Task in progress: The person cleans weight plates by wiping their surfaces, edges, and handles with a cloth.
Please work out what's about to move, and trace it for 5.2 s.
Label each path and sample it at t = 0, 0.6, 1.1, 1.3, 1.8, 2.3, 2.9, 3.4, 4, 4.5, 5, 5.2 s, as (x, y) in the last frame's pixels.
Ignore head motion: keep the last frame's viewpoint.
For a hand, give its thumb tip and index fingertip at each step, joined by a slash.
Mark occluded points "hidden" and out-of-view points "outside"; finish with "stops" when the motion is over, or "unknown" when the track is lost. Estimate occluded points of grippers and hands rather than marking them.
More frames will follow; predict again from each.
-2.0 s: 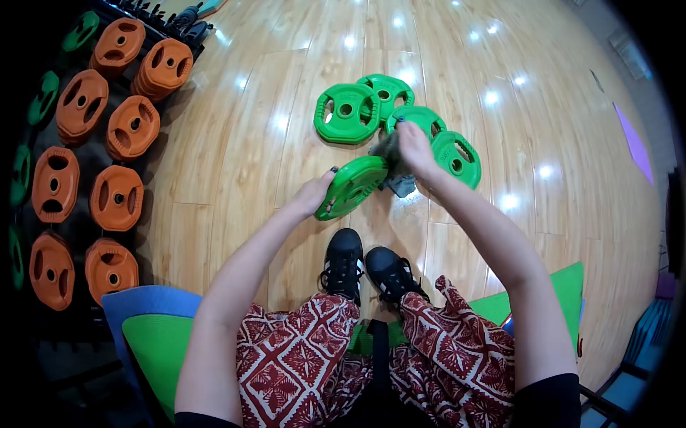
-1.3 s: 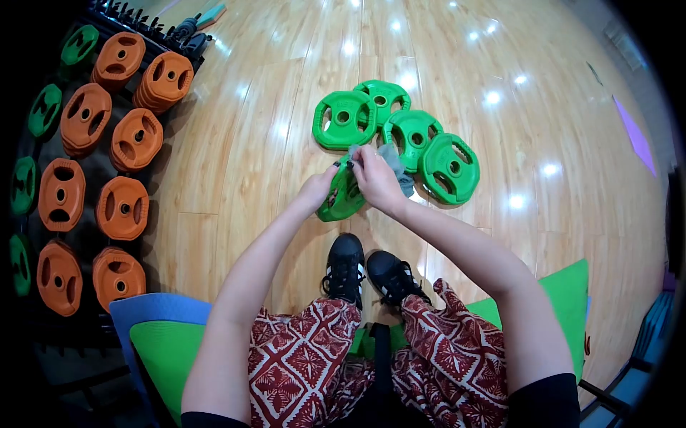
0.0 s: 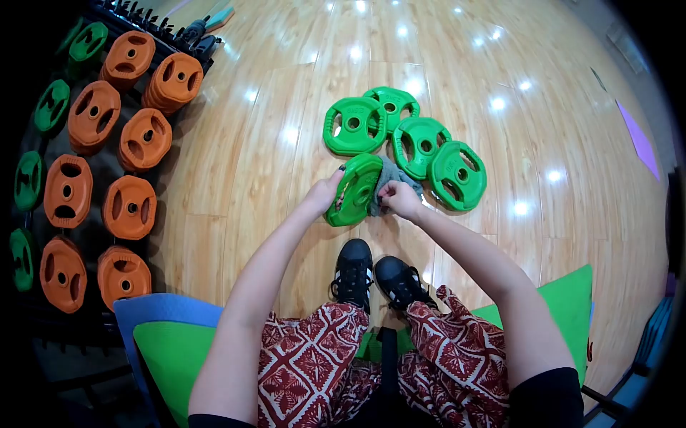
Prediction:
green weight plate: (354, 190) (369, 191) (354, 189) (349, 188) (346, 190) (351, 189) (363, 187) (370, 186) (359, 187) stops
left hand: (340, 166)/(342, 193) (363, 174)/(356, 200) (337, 162)/(340, 190) (322, 161)/(332, 188) (314, 164)/(326, 188) (330, 161)/(338, 188) (352, 162)/(352, 193) (369, 160)/(361, 194) (343, 159)/(343, 189) (329, 161)/(336, 189) (336, 161)/(342, 192) (339, 164)/(343, 193)
right hand: (383, 201)/(381, 195) (373, 212)/(376, 210) (379, 217)/(373, 201) (386, 217)/(379, 198) (377, 206)/(379, 200) (371, 219)/(364, 195) (373, 194)/(381, 182) (387, 209)/(380, 197) (364, 204)/(373, 189) (370, 211)/(376, 191) (375, 216)/(368, 188) (368, 217)/(364, 185)

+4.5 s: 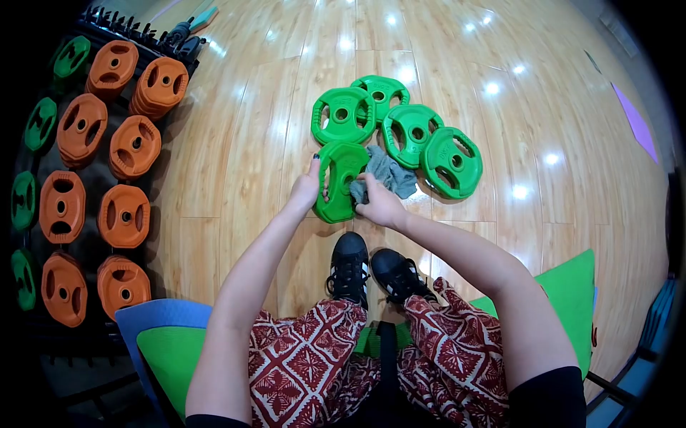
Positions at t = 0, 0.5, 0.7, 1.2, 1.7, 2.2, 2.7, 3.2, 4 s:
green weight plate: (341, 182) (343, 182) (345, 182) (339, 184) (333, 186) (327, 154) (311, 160) (310, 170) (327, 156)
gray cleaning cloth: (386, 177) (384, 177) (387, 177) (383, 180) (382, 176) (381, 156) (380, 132) (372, 153) (381, 162)
left hand: (316, 156)/(325, 184) (323, 155)/(331, 186) (326, 158)/(333, 188) (309, 160)/(321, 185) (297, 167)/(311, 183) (313, 156)/(309, 157) (300, 162)/(299, 166) (300, 175)/(299, 179) (323, 161)/(320, 162)
right hand: (361, 205)/(366, 184) (366, 210)/(358, 181) (360, 210)/(353, 178) (373, 222)/(359, 199) (368, 202)/(371, 197) (355, 122)/(352, 130) (367, 122)/(373, 115) (349, 171)/(344, 163) (343, 179)/(340, 170)

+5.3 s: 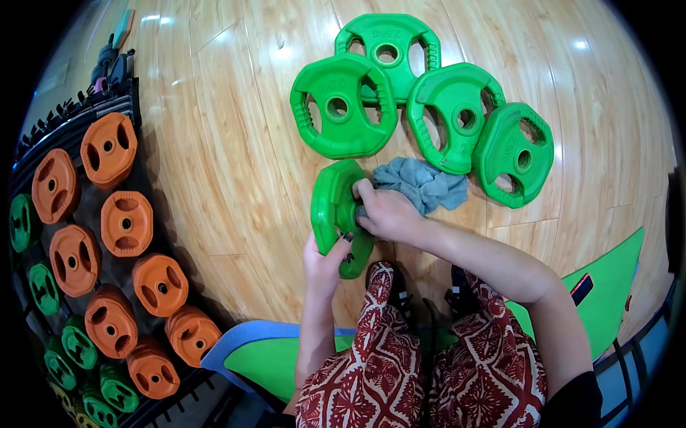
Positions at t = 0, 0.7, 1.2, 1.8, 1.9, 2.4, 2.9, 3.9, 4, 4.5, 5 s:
left hand: (346, 235)/(340, 233) (318, 236)/(317, 233) (351, 238)/(344, 231) (338, 240)/(332, 232) (337, 239)/(331, 233) (347, 239)/(341, 231) (345, 237)/(338, 230) (338, 241)/(333, 232) (339, 240)/(333, 231) (346, 239)/(340, 230) (333, 239)/(328, 232)
right hand: (358, 215)/(360, 191) (349, 225)/(349, 212) (364, 212)/(370, 185) (368, 211)/(365, 181) (357, 219)/(358, 184) (365, 214)/(363, 182) (359, 214)/(364, 184) (358, 218)/(368, 173) (353, 213)/(369, 166) (361, 221)/(367, 176) (359, 219)/(356, 158)

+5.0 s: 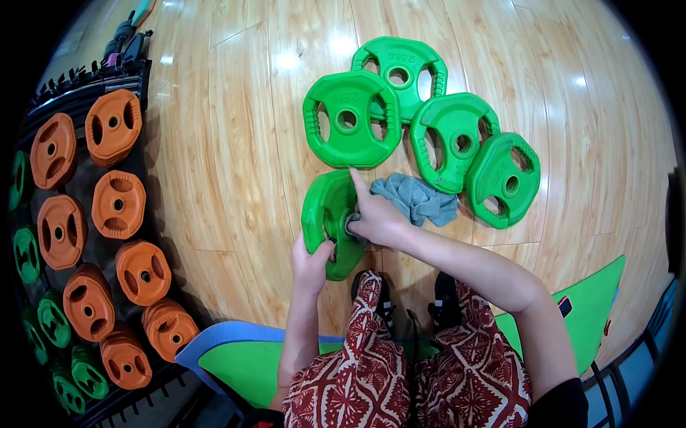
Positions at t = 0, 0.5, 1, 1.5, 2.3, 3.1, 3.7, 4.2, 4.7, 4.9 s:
green weight plate: (333, 223) (336, 224) (347, 228) (368, 215) (366, 215) (361, 213) (353, 221) (332, 234) (340, 237) (344, 223)
gray cleaning cloth: (412, 201) (412, 200) (330, 191) (397, 195) (420, 201) (393, 188) (383, 197) (404, 198) (408, 199) (393, 204)
left hand: (332, 240)/(327, 233) (336, 241)/(332, 234) (356, 240)/(351, 227) (368, 255)/(360, 235) (368, 254)/(364, 226) (358, 251)/(356, 228) (348, 258)/(349, 232) (327, 255)/(309, 233) (333, 255)/(322, 236) (336, 244)/(321, 222)
right hand: (356, 226)/(359, 168) (363, 219)/(352, 167) (339, 190)/(345, 181) (384, 174)/(395, 169) (373, 223)/(384, 207) (380, 179)/(392, 170) (368, 194)/(381, 180) (362, 221)/(350, 203) (384, 228)/(370, 210) (391, 207)/(367, 190)

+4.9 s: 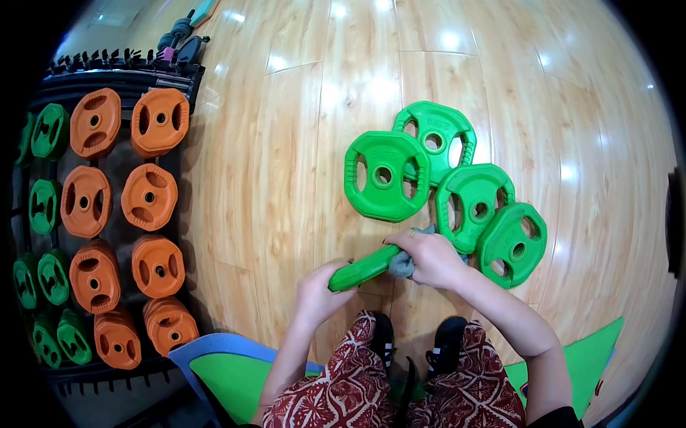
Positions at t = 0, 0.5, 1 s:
green weight plate: (367, 267) (388, 259) (385, 266)
gray cleaning cloth: (412, 258) (434, 256) (433, 253)
left hand: (356, 284)/(346, 263) (382, 284)/(374, 262) (380, 290)/(370, 265)
right hand: (409, 259)/(391, 242) (373, 271)/(379, 256) (373, 268)/(384, 255)

